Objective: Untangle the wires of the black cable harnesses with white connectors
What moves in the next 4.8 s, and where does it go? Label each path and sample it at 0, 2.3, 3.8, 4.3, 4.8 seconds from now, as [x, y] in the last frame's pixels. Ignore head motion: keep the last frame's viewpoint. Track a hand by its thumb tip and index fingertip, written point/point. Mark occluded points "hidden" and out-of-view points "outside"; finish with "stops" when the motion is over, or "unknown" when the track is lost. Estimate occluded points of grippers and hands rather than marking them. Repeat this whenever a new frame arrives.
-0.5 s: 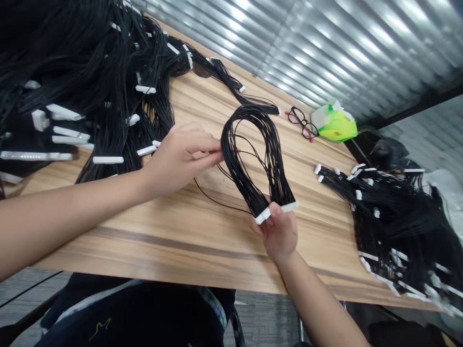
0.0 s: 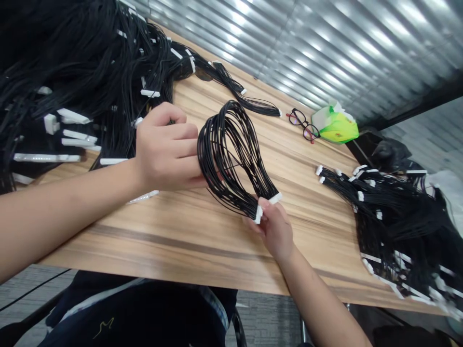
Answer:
black cable harness with white connectors: [226, 120] [248, 133] [223, 135] stops
left hand: [244, 173]/[201, 160] [226, 157]/[226, 146] [230, 191]/[229, 177] [223, 205]/[238, 192] [232, 264]/[243, 248]
right hand: [256, 194]/[259, 221] [273, 182]/[272, 206] unknown

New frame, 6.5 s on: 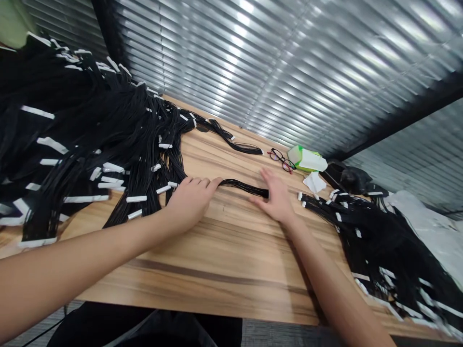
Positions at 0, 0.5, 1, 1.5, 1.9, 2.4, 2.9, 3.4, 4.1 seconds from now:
black cable harness with white connectors: [231, 183] [246, 167] [230, 168] [214, 139] [212, 163] [210, 168] [229, 162] [229, 163] [214, 150]
left hand: [205, 194]/[221, 179] [231, 203]/[228, 211] [238, 222]/[227, 233] [239, 195]/[233, 206] [243, 205]/[254, 195] [242, 195]/[246, 221] [240, 210]/[237, 220] [240, 216]/[218, 216] [245, 210]/[232, 218]
right hand: [250, 194]/[257, 173] [253, 186]/[252, 186] [224, 202]/[218, 201] [233, 210]/[231, 201] [235, 208]/[226, 228] [241, 210]/[238, 235] [252, 203]/[247, 224] [252, 203]/[248, 223] [223, 220]/[217, 238]

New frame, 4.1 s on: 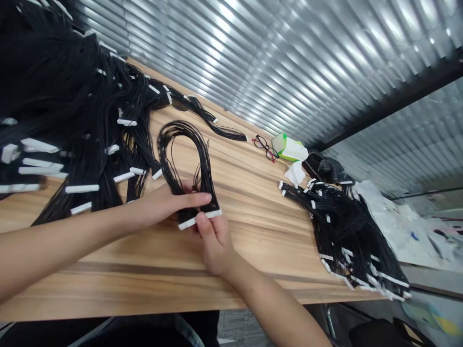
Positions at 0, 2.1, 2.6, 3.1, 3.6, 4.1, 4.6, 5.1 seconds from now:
black cable harness with white connectors: [182, 131] [188, 141] [189, 147] [198, 139] [233, 139] [202, 142] [201, 148] [170, 165]
left hand: [218, 204]/[205, 212] [214, 202]/[202, 201] [224, 206]/[209, 212] [214, 190]/[212, 200] [204, 194]/[203, 185] [196, 170]/[207, 175] [198, 176]/[199, 175] [200, 195]/[208, 198]

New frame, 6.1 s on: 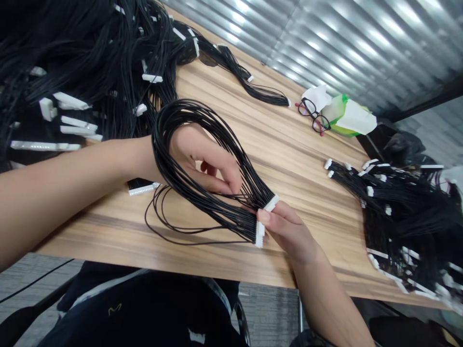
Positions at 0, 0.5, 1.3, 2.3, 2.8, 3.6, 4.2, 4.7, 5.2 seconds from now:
black cable harness with white connectors: [179, 123] [185, 116] [263, 95] [256, 104] [249, 112] [241, 120] [282, 91] [204, 105] [191, 121]
left hand: [239, 201]/[242, 184] [247, 209]/[245, 188] [253, 183]/[249, 182] [249, 188]/[248, 191] [248, 194]/[237, 186] [252, 189]/[227, 191] [239, 154]/[239, 153] [245, 145]/[240, 153] [260, 184]/[245, 185]
right hand: [252, 211]/[258, 232] [257, 217]/[241, 229] [278, 180]/[269, 196] [271, 184]/[263, 207] [271, 181]/[268, 205] [264, 184]/[259, 207] [297, 172]/[291, 181] [259, 200]/[255, 225] [264, 221]/[262, 241]

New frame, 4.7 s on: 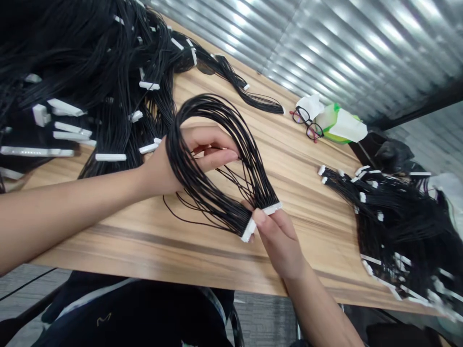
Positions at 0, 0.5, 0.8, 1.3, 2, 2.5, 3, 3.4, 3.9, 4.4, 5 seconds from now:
black cable harness with white connectors: [199, 116] [186, 131] [177, 132] [150, 152] [278, 102] [264, 111] [253, 119] [248, 128] [264, 133] stops
left hand: [239, 154]/[235, 161] [252, 194]/[239, 193] [229, 208]/[239, 219] [240, 214]/[233, 217] [220, 139]/[224, 114] [243, 180]/[247, 196] [248, 203]/[243, 200] [246, 195]/[203, 192] [236, 134]/[273, 170] [245, 156]/[270, 174] [249, 171]/[233, 190]
right hand: [253, 208]/[249, 234] [256, 231]/[255, 250] [251, 236]/[250, 266] [246, 248]/[243, 266] [293, 193]/[278, 198] [281, 194]/[268, 198] [268, 199]/[258, 218] [278, 181]/[273, 198] [297, 173]/[294, 195] [301, 174]/[298, 197] [301, 173]/[299, 200]

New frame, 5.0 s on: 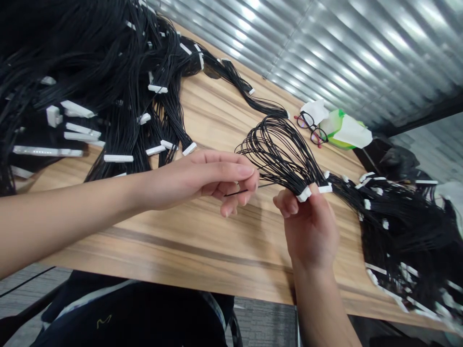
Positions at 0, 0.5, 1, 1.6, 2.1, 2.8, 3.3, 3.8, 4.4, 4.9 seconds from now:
black cable harness with white connectors: [273, 140] [276, 117] [245, 110] [195, 150] [195, 175] [191, 155] [185, 153] [166, 170] [166, 158] [219, 131]
left hand: [257, 176]/[241, 194] [235, 161]/[239, 154] [248, 155]/[237, 159] [235, 185]/[239, 190] [256, 174]/[236, 198] [252, 181]/[249, 187] [251, 195]/[251, 199] [235, 218]/[246, 225] [248, 212]/[252, 215] [248, 183]/[247, 182]
right hand: [308, 179]/[305, 206] [294, 187]/[290, 200] [275, 200]/[262, 217] [271, 215]/[258, 234] [271, 214]/[258, 234] [261, 213]/[247, 233] [262, 225]/[254, 246] [258, 239]/[258, 262] [252, 244]/[253, 265] [281, 210]/[268, 216]

